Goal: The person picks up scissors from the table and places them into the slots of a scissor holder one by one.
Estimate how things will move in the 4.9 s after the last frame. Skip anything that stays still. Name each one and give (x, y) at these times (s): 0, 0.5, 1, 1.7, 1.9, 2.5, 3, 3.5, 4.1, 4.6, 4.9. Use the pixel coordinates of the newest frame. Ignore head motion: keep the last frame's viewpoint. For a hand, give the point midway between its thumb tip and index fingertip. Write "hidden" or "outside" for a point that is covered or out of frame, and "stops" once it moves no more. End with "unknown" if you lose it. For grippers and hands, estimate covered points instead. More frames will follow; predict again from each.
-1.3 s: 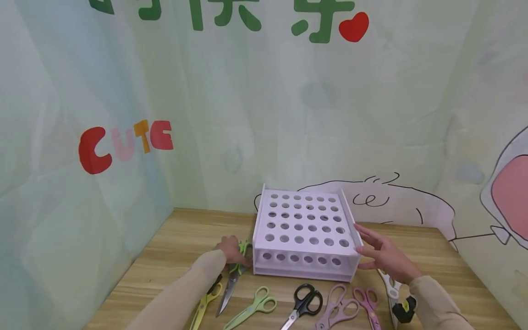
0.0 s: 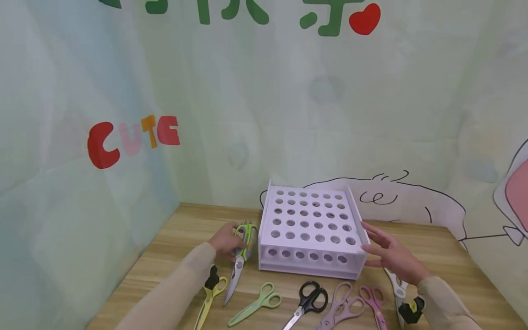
green and gray kitchen scissors: (241, 256) (239, 231) (247, 205) (267, 187) (270, 185) (274, 186) (276, 194) (278, 199) (278, 200) stops
left hand: (235, 237) (233, 212) (240, 188) (256, 171) (257, 168) (262, 173) (266, 186) (270, 195) (270, 196) (270, 200) (270, 204)

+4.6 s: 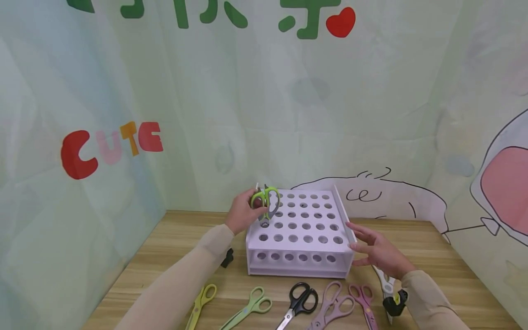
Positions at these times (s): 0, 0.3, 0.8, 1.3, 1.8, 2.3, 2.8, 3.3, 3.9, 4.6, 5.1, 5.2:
small yellow scissors: (200, 305) (200, 305) (200, 305) (200, 305) (200, 305) (200, 305) (200, 305) (196, 307) (197, 305) (201, 292) (213, 275) (215, 272)
left hand: (257, 203) (257, 207) (257, 206) (244, 196) (223, 215) (210, 251) (201, 278) (196, 286) (196, 288) (205, 275) (212, 258) (215, 255)

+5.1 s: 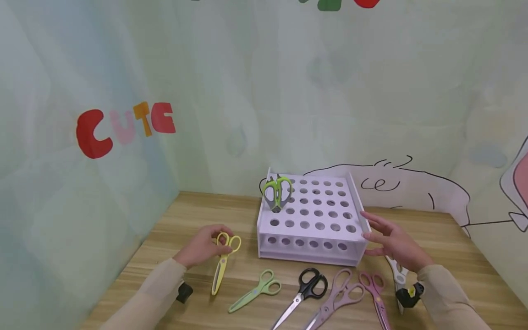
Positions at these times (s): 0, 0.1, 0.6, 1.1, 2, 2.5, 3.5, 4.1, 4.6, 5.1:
small yellow scissors: (224, 258) (226, 256) (233, 243) (240, 232) (257, 207) (263, 197) (274, 206) (275, 213) (276, 217) (276, 219)
left hand: (223, 242) (226, 239) (233, 228) (240, 216) (253, 192) (256, 182) (264, 194) (267, 206) (268, 211) (269, 215)

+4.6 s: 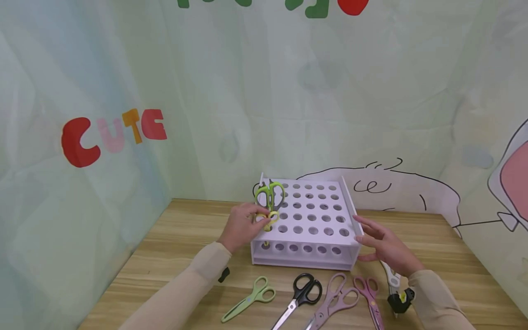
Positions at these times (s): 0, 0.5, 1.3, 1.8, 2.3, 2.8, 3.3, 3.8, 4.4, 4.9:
small pale green scissors: (252, 298) (252, 298) (252, 298) (252, 298) (252, 298) (252, 298) (256, 297) (256, 297) (254, 298) (258, 287)
left hand: (261, 216) (262, 221) (256, 211) (251, 231) (255, 259) (256, 272) (255, 278) (254, 287) (254, 284) (258, 270)

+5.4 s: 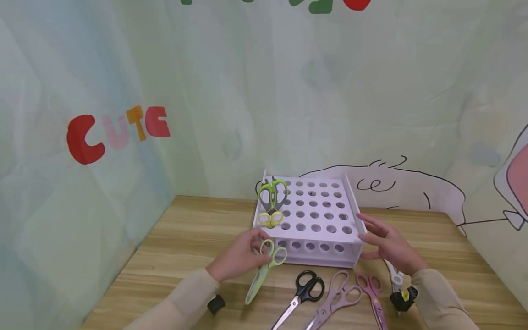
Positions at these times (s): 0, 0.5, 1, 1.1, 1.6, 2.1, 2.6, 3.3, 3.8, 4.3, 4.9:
small pale green scissors: (266, 267) (273, 247) (284, 223) (285, 221) (290, 205) (294, 197) (300, 197) (305, 202) (305, 207) stops
left hand: (262, 249) (270, 228) (278, 209) (279, 207) (282, 198) (285, 193) (292, 190) (293, 198) (291, 203) stops

